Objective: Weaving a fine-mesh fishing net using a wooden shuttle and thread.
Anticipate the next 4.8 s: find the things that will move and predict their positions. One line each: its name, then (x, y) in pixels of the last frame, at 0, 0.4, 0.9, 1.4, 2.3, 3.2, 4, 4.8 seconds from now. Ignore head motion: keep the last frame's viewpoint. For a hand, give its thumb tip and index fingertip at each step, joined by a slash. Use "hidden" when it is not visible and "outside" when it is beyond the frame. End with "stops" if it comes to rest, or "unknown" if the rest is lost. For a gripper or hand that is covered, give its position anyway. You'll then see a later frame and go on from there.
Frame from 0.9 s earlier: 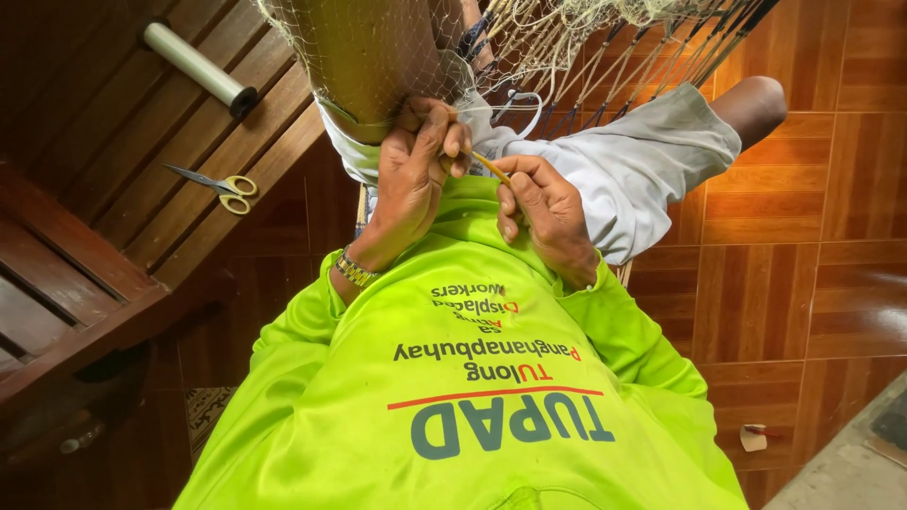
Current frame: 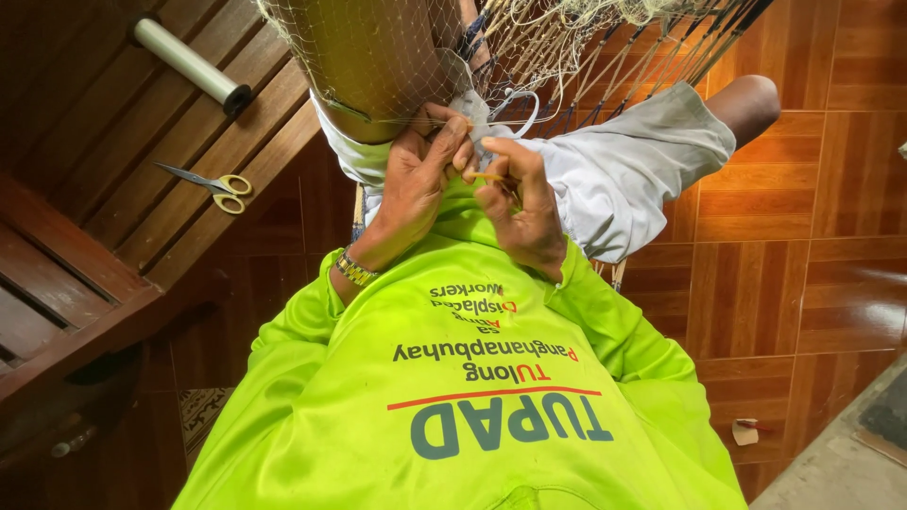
wooden netting shuttle: (490, 176) (515, 225) (587, 271) (514, 208) (496, 240) (508, 228) (502, 230) (498, 236)
fine-mesh fishing net: (376, 60) (372, 62) (374, 62) (374, 56) (355, 13) outside outside outside
right hand: (482, 188)/(489, 147) (484, 211)/(473, 187) (601, 301)/(578, 269) (520, 211)/(492, 188) (486, 240)/(462, 215) (503, 226)/(478, 209) (499, 225)/(476, 215) (494, 232)/(471, 222)

